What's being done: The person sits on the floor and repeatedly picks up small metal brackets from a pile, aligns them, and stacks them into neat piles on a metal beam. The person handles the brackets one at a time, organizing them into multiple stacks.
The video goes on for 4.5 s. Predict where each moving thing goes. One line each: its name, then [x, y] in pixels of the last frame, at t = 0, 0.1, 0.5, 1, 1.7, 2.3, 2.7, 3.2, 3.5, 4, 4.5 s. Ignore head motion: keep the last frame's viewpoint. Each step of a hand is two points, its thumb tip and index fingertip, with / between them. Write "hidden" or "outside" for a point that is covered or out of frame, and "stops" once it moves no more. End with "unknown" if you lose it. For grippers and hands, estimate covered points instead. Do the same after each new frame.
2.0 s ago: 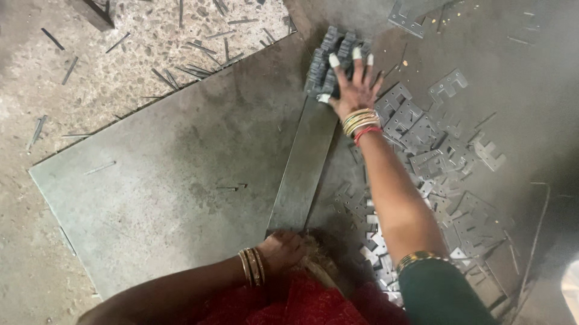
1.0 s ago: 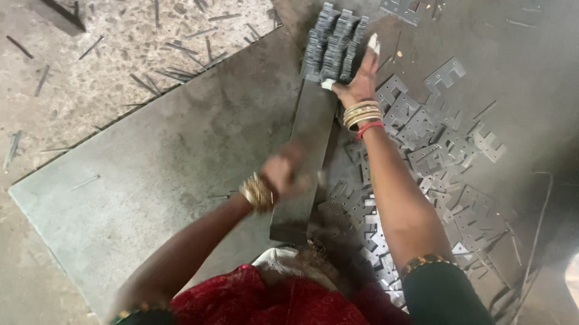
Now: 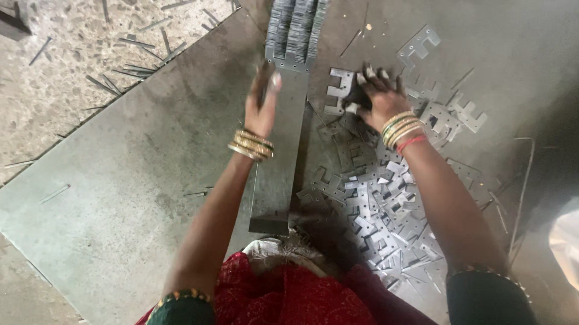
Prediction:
small stack of E-shaped metal plates: hidden hidden hidden hidden hidden [309, 158] [313, 172] [299, 166] [295, 173] stops
E-shaped metal plate: [339, 91] [339, 91] [339, 91] [373, 95] [381, 190] [360, 208] [360, 224] hidden hidden hidden hidden
E-shaped metal plate: hidden hidden hidden hidden hidden [362, 177] [346, 189] [299, 166] hidden hidden hidden
left hand: [276, 79]/[262, 63] [291, 101]/[278, 81] [334, 128]/[322, 108] [341, 91]/[318, 64] [330, 144]/[328, 132] [312, 154]/[308, 137] [307, 149]/[314, 147] [285, 140]/[303, 141] [280, 147]/[294, 154] [265, 145]/[289, 147] [278, 149]/[296, 153]
right hand: [356, 108]/[359, 76] [358, 118]/[367, 89] [410, 181]/[407, 156] [399, 271]/[405, 253] [407, 244]/[411, 227] [368, 197]/[373, 179] [368, 201]/[372, 182] [328, 199]/[347, 197] [352, 196]/[360, 192] [346, 183]/[349, 169] [346, 185]/[343, 174]

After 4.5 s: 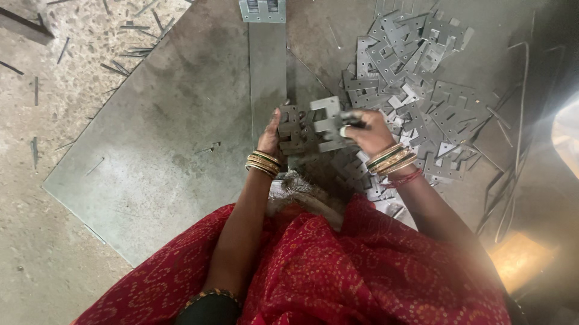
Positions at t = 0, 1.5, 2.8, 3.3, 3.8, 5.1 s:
small stack of E-shaped metal plates: [291, 130] [275, 132] [281, 132] [296, 132] [314, 134] [310, 135]
left hand: [274, 108]/[293, 112] [251, 108]/[281, 113] [250, 107]/[286, 109] [270, 107]/[302, 118] [289, 104]/[324, 115] [282, 104]/[318, 113]
right hand: [341, 129]/[337, 120] [321, 137]/[324, 117] [311, 173]/[317, 150] [329, 141]/[331, 135] [361, 171]/[358, 160] [362, 137]/[369, 113]

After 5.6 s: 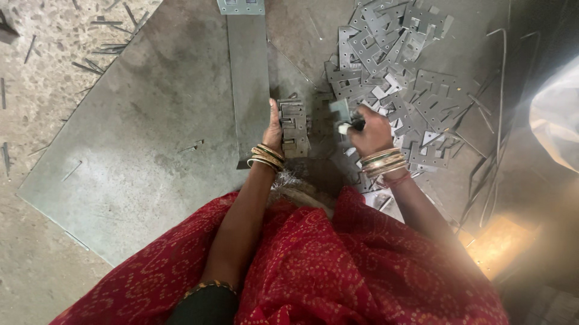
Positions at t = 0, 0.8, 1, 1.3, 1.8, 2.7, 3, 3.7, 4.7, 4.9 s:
small stack of E-shaped metal plates: [293, 128] [287, 130] [284, 129] [294, 129] [318, 141] [331, 146] [329, 143] [329, 144] [326, 140] [326, 139]
left hand: [269, 102]/[298, 111] [254, 103]/[297, 110] [251, 104]/[292, 109] [260, 106]/[296, 109] [292, 109]/[330, 124] [312, 113]/[317, 116] [309, 110]/[339, 128] [315, 112]/[342, 128] [310, 112]/[339, 124] [306, 111]/[339, 125]
right hand: [350, 127]/[354, 116] [331, 116]/[330, 90] [321, 106]/[328, 97] [320, 127]/[323, 111] [404, 114]/[408, 102] [381, 139]/[403, 124] [389, 134]/[393, 123] [412, 129]/[412, 115] [388, 129]/[405, 114] [386, 131]/[412, 118]

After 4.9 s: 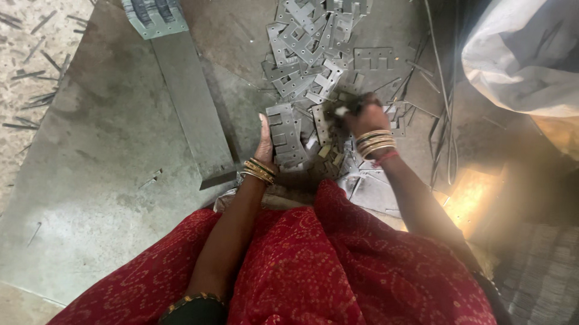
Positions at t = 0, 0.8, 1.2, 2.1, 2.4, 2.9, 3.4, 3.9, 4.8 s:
small stack of E-shaped metal plates: [286, 136] [286, 136] [282, 137] [293, 139] [297, 141] [298, 143] [302, 144] [297, 144] [296, 141]
E-shaped metal plate: hidden hidden hidden [361, 139] [361, 139] [354, 137] [313, 134] hidden hidden
left hand: [258, 114]/[296, 120] [255, 115]/[294, 121] [255, 115]/[292, 121] [266, 113]/[302, 123] [278, 118]/[303, 127] [277, 116]/[296, 122] [276, 122]/[304, 128] [292, 133]/[296, 130] [277, 117]/[301, 123]
right hand: [343, 114]/[365, 96] [322, 133]/[336, 107] [329, 128]/[333, 120] [385, 143]/[380, 123] [388, 129]/[390, 114] [365, 149]/[359, 127] [372, 137]/[374, 122] [396, 130]/[404, 121] [360, 152]/[361, 132]

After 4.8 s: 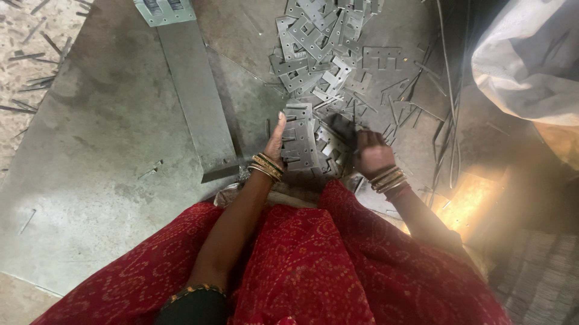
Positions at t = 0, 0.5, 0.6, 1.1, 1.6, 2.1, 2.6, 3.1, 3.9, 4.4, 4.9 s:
small stack of E-shaped metal plates: [299, 137] [301, 138] [299, 137] [293, 136] [294, 136] [297, 140] [291, 136] [286, 131] [273, 123] [263, 121] [257, 123]
left hand: [281, 113]/[304, 120] [285, 123]/[301, 128] [282, 122]/[301, 125] [273, 118]/[297, 124] [273, 118]/[297, 123] [281, 120]/[301, 128] [279, 122]/[295, 127] [275, 119]/[291, 122] [256, 109]/[272, 108] [242, 109]/[267, 106] [234, 110]/[261, 108]
right hand: [361, 151]/[364, 131] [346, 157]/[340, 139] [353, 139]/[353, 123] [362, 136]/[366, 115] [382, 128]/[384, 117] [352, 132]/[356, 118] [340, 143]/[342, 131] [324, 179]/[316, 161] [346, 184]/[349, 173] [346, 160]/[348, 156] [332, 137]/[334, 129]

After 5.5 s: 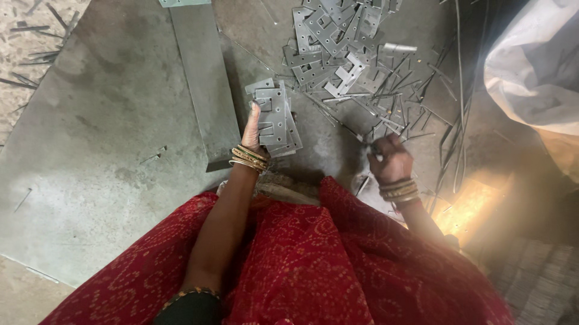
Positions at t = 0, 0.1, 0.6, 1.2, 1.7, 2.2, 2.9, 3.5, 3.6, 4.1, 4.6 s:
small stack of E-shaped metal plates: [274, 117] [276, 118] [293, 128] [301, 138] [306, 136] [333, 156] [328, 143] [328, 149] [329, 149] [331, 153] [338, 158]
left hand: [251, 103]/[280, 103] [253, 104]/[281, 105] [277, 116]/[298, 119] [301, 127]/[312, 132] [315, 130]/[318, 127] [328, 162]/[330, 145] [300, 112]/[315, 100] [303, 123]/[317, 110] [302, 121]/[320, 110] [304, 126]/[322, 121] [328, 145]/[326, 121]
right hand: [370, 151]/[374, 148] [365, 158]/[366, 155] [349, 144]/[352, 128] [330, 139]/[333, 128] [335, 139]/[331, 132] [325, 161]/[341, 137] [327, 156]/[345, 130] [326, 170]/[345, 139] [327, 167]/[336, 142] [330, 169]/[362, 138] [330, 168]/[353, 149]

